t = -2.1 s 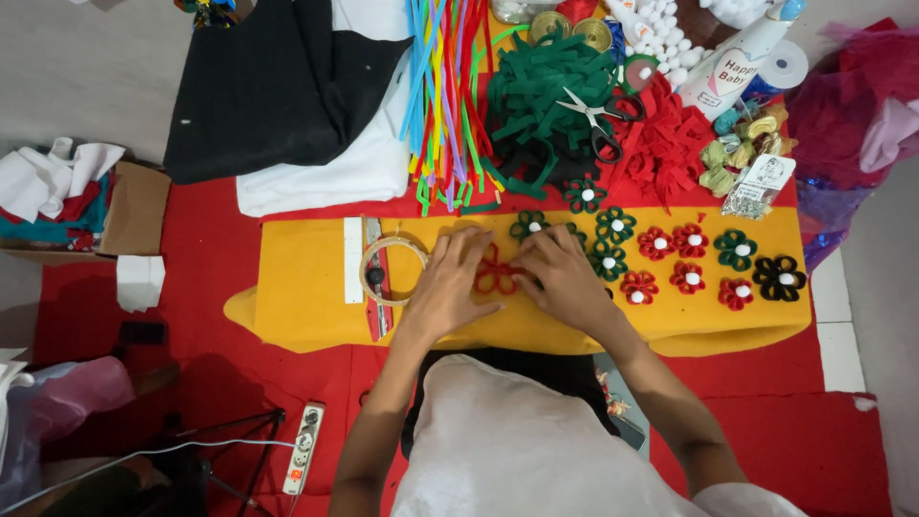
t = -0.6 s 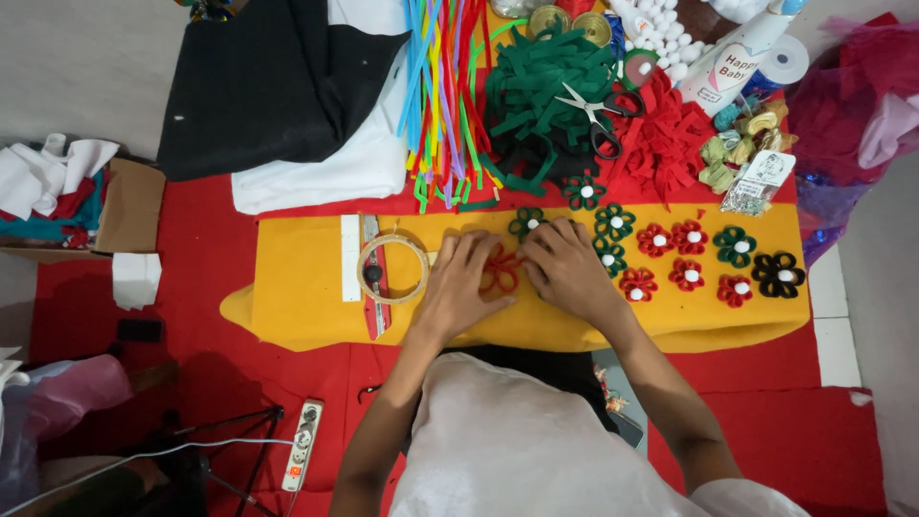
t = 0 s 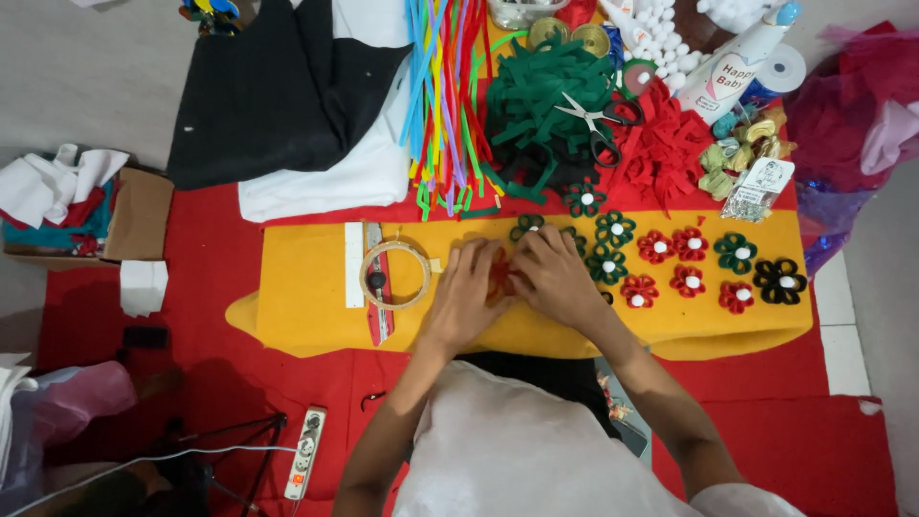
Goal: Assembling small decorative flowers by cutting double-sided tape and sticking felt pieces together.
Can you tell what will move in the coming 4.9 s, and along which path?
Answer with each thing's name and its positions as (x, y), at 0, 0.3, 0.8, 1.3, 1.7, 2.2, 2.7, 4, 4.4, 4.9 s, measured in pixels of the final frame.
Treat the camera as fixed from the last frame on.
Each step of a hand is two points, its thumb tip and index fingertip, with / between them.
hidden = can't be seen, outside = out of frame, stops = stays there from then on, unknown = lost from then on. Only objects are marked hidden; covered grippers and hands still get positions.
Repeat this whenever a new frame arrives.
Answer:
left hand: (507, 300)/(500, 243) (487, 310)/(494, 242) (486, 300)/(499, 244) (505, 313)/(496, 243) (508, 302)/(501, 243) (494, 284)/(488, 268) (496, 275)/(493, 271) (494, 275)/(496, 259) (492, 285)/(497, 258) (497, 278)/(499, 254)
right hand: (512, 273)/(522, 271) (513, 274)/(523, 270) (513, 271)/(521, 269) (532, 282)/(535, 263) (522, 284)/(529, 268) (516, 272)/(522, 269) stops

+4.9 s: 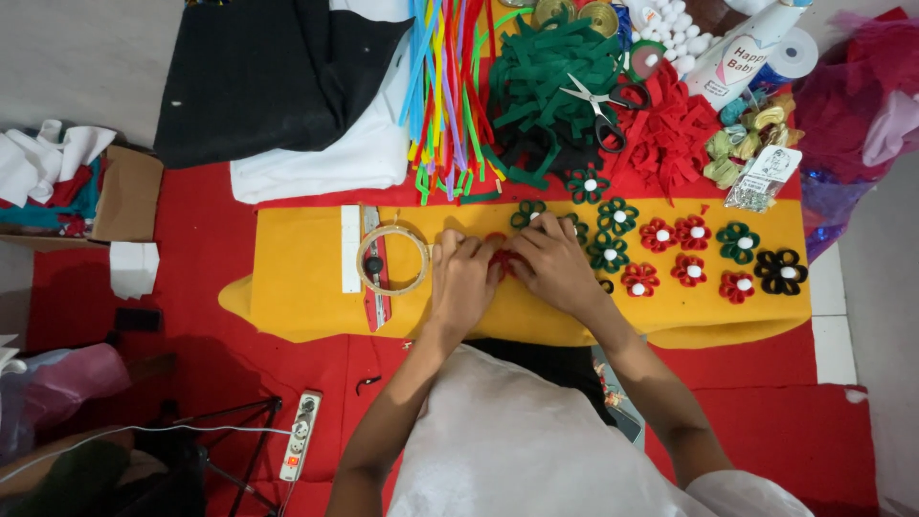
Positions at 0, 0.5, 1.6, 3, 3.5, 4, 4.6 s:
white pom-pom: hidden hidden hidden hidden hidden (576, 184) (505, 259)
left hand: (497, 265)/(499, 241) (499, 263)/(498, 255) (505, 289)/(492, 230) (533, 271)/(495, 221) (531, 271)/(496, 222) (524, 284)/(500, 220) (503, 294)/(501, 236)
right hand: (510, 262)/(513, 252) (510, 258)/(514, 255) (528, 251)/(525, 246) (679, 27)/(671, 21) (662, 35)/(660, 26) (590, 197)/(584, 189) (507, 265)/(508, 253)

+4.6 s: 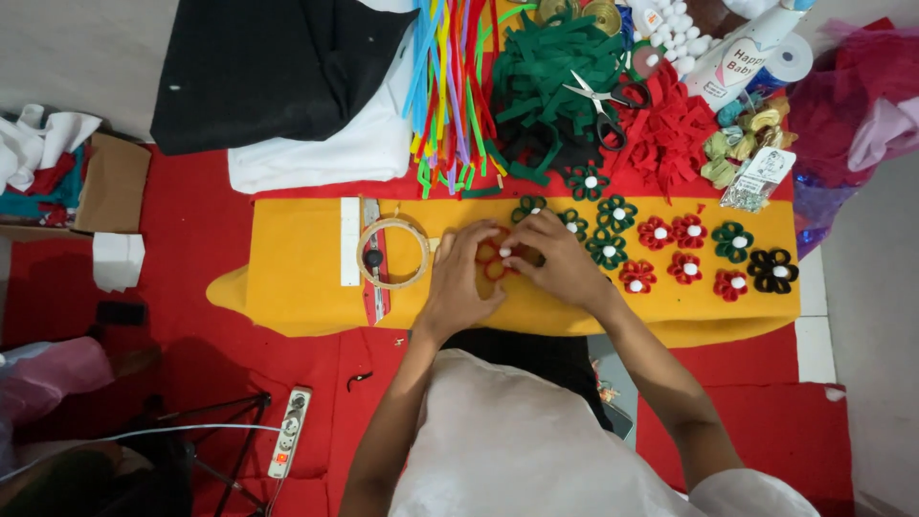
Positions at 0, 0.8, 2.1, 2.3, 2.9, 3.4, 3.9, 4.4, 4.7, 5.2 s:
left hand: (501, 287)/(500, 229) (492, 293)/(494, 235) (490, 283)/(495, 231) (485, 286)/(494, 234) (467, 296)/(479, 260) (513, 294)/(490, 224) (519, 284)/(499, 226) (519, 283)/(501, 225) (518, 284)/(501, 225) (488, 291)/(497, 220)
right hand: (506, 258)/(508, 246) (542, 238)/(539, 229) (532, 243)/(531, 252) (558, 228)/(546, 231) (643, 222)/(635, 217) (588, 255)/(582, 246) (575, 263)/(573, 254) (542, 255)/(536, 250) (539, 256)/(531, 251) (546, 281)/(530, 279)

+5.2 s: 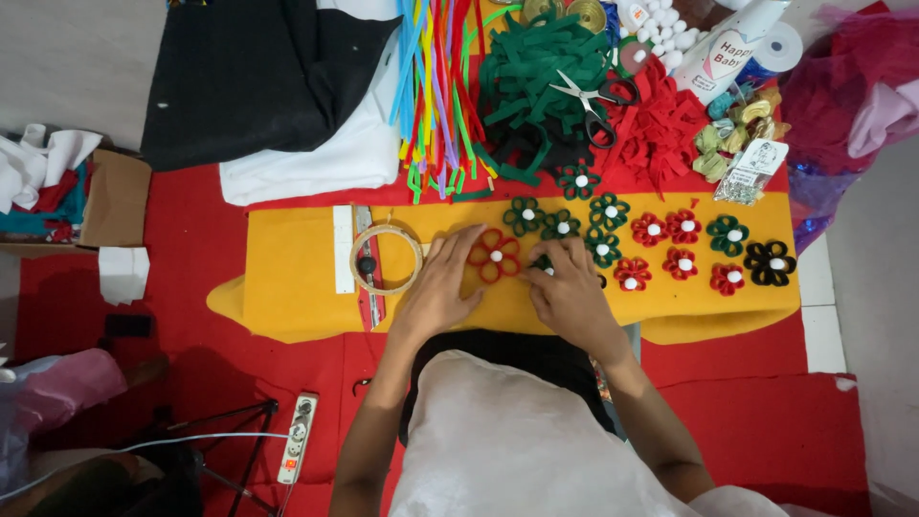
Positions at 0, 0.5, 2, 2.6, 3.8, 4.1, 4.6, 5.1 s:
roll of double-sided tape: (386, 260) (386, 260) (386, 260) (389, 258) (518, 386) (526, 397) (554, 378) (491, 339)
left hand: (481, 293)/(487, 221) (490, 290)/(489, 220) (489, 277)/(498, 257) (419, 286)/(383, 216) (513, 435)/(496, 416) (506, 455)/(537, 372) (541, 349)/(564, 334) (528, 311)/(540, 321)
right hand: (539, 281)/(523, 279) (540, 264)/(532, 263) (572, 275)/(563, 269) (606, 262)/(598, 255) (561, 355)/(566, 349) (565, 325)/(570, 316) (589, 367)/(565, 323) (535, 292)/(541, 259)

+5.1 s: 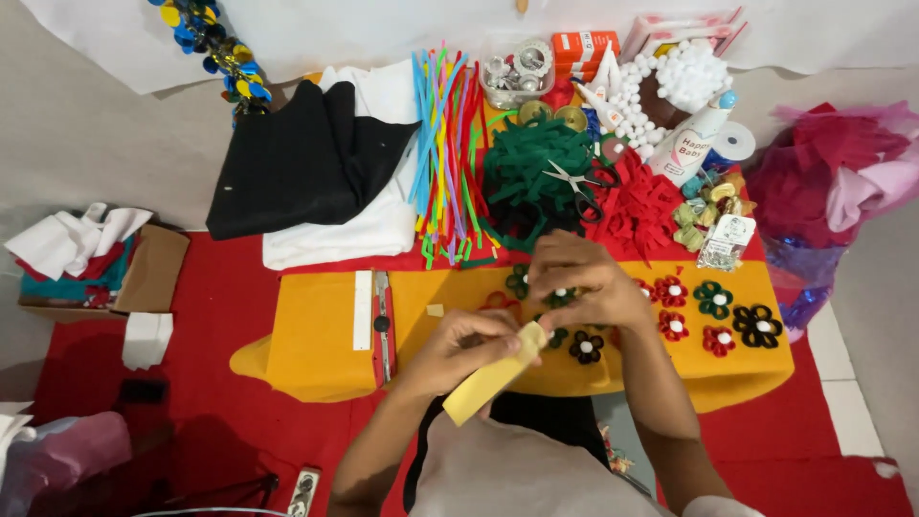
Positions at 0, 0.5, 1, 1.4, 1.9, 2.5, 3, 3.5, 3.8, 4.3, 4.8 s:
roll of double-sided tape: (491, 378) (496, 388) (494, 393) (519, 379) (488, 386) (464, 353) (469, 357) (471, 354) (477, 351) (477, 364) (482, 360)
black-handled scissors: (579, 184) (579, 184) (579, 184) (579, 184) (579, 184) (594, 177) (643, 182) (557, 311) (552, 327) (545, 341) (551, 331)
left hand: (523, 350)/(533, 359) (516, 356)/(525, 356) (520, 369)/(517, 359) (542, 407)/(547, 378) (501, 338)/(514, 329) (482, 306)/(493, 328) (492, 311)/(493, 340) (500, 315)/(506, 333) (508, 327)/(510, 349) (514, 341)/(513, 365) (513, 359)/(510, 353)
right hand: (527, 332)/(532, 305) (523, 335)/(528, 333) (532, 352)/(526, 360) (529, 390)/(540, 382) (608, 200)/(604, 187) (608, 201)/(624, 173) (619, 206)/(682, 166) (552, 367)/(594, 327) (578, 359)/(582, 328) (571, 367)/(577, 340) (577, 346)/(591, 336)

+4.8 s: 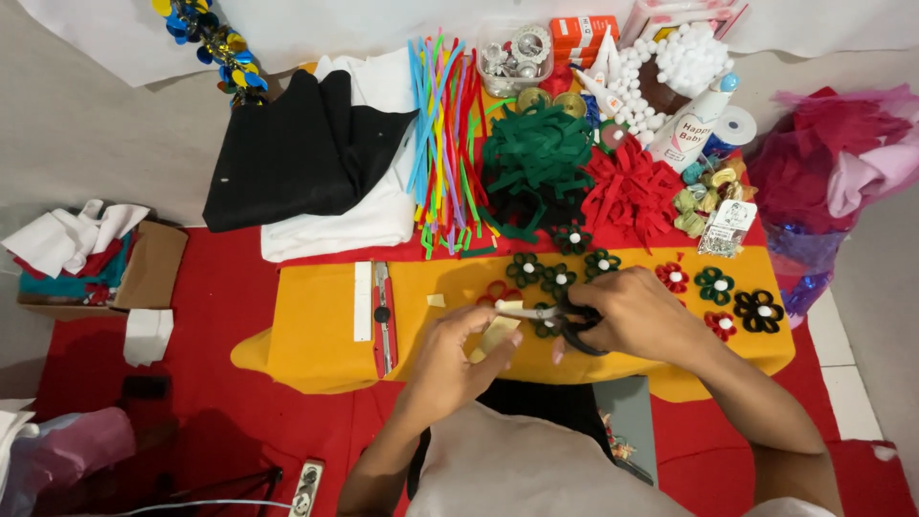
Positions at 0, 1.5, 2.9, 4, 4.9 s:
roll of double-sided tape: (485, 345) (415, 307) stops
black-handled scissors: (554, 314) (557, 327) (585, 149) stops
small strip of yellow tape: (508, 306) (480, 297) (463, 288) (497, 253) (478, 295)
red felt strip: hidden hidden hidden (536, 299) (525, 318)
left hand: (517, 343)/(513, 336) (486, 299)/(487, 296) (471, 325)/(462, 288) (523, 287)/(498, 249) (509, 316)/(474, 289)
right hand: (580, 331)/(594, 320) (579, 355)/(584, 334) (608, 189)/(611, 185) (533, 285)/(537, 302) (550, 320)/(551, 302)

